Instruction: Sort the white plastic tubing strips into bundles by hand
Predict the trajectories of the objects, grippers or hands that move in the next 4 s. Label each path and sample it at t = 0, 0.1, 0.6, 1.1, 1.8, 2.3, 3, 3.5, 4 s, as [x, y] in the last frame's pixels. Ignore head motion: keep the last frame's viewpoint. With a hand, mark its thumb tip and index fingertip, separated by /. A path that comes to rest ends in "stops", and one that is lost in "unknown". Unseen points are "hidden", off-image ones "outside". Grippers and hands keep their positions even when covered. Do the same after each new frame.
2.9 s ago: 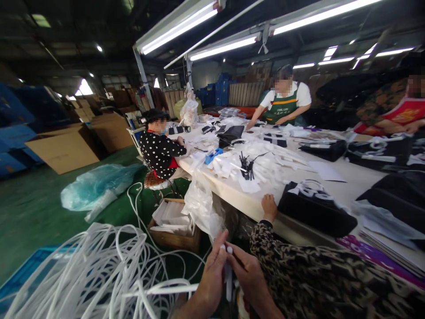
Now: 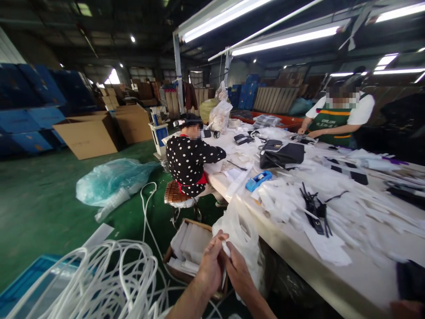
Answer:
bundle of short white tubing strips: [225, 248] [231, 263] [241, 256] [257, 259] [215, 274] [217, 268] [234, 264] [209, 278] [207, 267]
long coiled white tubing: [110, 282] [110, 286] [106, 296] [94, 303] [95, 307] outside outside [82, 316] outside
left hand: [220, 239]/[225, 238] [217, 239]/[225, 235] [222, 271]/[222, 278] [198, 240]/[199, 253] [206, 242]/[209, 237] [199, 247]/[208, 250] [191, 253]/[187, 270] [195, 246]/[196, 245] [190, 250]/[198, 250]
right hand: [220, 248]/[219, 242] [226, 244]/[223, 242] [252, 229]/[250, 231] [264, 235]/[263, 240] unknown

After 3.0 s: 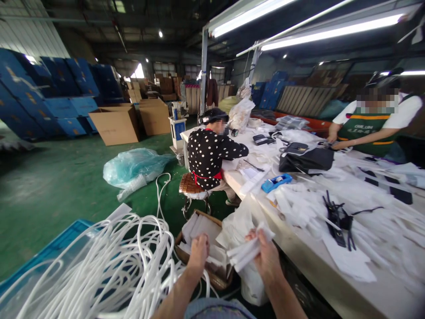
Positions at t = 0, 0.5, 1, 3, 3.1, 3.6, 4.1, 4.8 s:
bundle of short white tubing strips: [248, 250] [225, 256] [224, 247] [206, 236] [205, 235] [205, 234] [193, 243] [160, 203]
long coiled white tubing: [123, 268] [127, 258] [120, 263] hidden [79, 298] [84, 294] [82, 287] [49, 316]
left hand: [209, 233]/[205, 247] [214, 227]/[213, 228] [209, 230]/[214, 232] unknown

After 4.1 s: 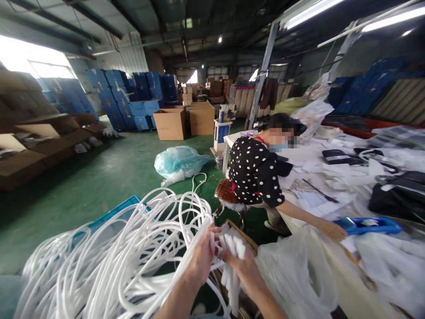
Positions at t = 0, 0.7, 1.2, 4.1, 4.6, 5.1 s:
bundle of short white tubing strips: [230, 261] [207, 209] [213, 214] [220, 242] [231, 253] [279, 273]
long coiled white tubing: [136, 257] [115, 267] [99, 251] hidden [173, 207] [189, 211]
left hand: [210, 230]/[219, 232] [169, 229]/[175, 223] [167, 238]/[177, 237] unknown
right hand: [220, 251]/[223, 244] [194, 196]/[198, 196] [207, 195]/[213, 192] [216, 228]/[218, 232] [223, 251]/[226, 248] unknown

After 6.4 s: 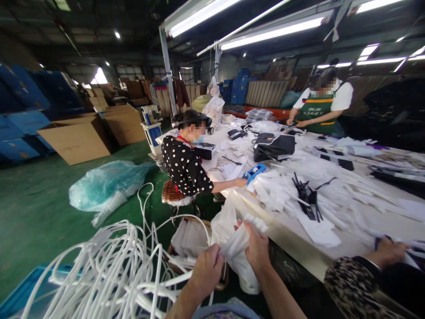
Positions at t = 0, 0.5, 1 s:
bundle of short white tubing strips: [239, 241] [239, 241] [217, 259]
left hand: [220, 255]/[223, 260] [210, 237]/[208, 248] unknown
right hand: [243, 220]/[245, 220] [245, 221]/[249, 224] [203, 243]/[204, 243]

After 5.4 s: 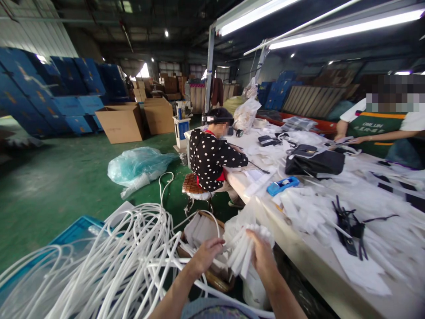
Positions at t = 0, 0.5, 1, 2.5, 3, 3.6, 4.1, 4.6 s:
long coiled white tubing: [126, 264] [130, 260] [131, 256] hidden hidden [165, 222] [150, 225] [143, 231]
bundle of short white tubing strips: hidden hidden hidden hidden hidden [235, 230] [223, 225] [226, 226]
left hand: [225, 244]/[228, 243] [225, 254]/[229, 260] [209, 227]/[211, 239] unknown
right hand: [245, 230]/[246, 230] [253, 227]/[256, 229] [255, 227]/[259, 227] [257, 207]/[257, 211] unknown

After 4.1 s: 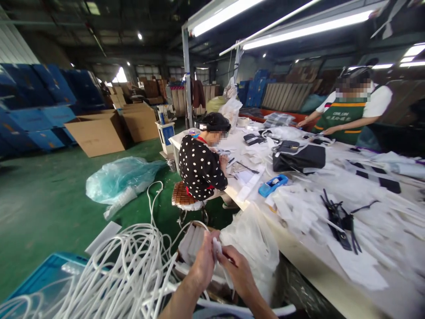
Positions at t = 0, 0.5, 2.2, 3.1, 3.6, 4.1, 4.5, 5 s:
long coiled white tubing: [126, 275] [117, 284] [118, 283] [125, 279] [124, 280] [123, 280] [124, 275] [122, 281]
bundle of short white tubing strips: [218, 253] [221, 254] [217, 252] [238, 253] [220, 261] [224, 252] [238, 249] hidden
left hand: [205, 228]/[222, 235] [215, 234]/[225, 234] [209, 234]/[213, 232] [219, 254]/[220, 262] unknown
right hand: [216, 253]/[215, 257] [223, 242]/[220, 243] [212, 253]/[215, 257] [245, 234]/[244, 237] [213, 251]/[213, 254] [224, 238]/[221, 241] [242, 231]/[242, 232] unknown

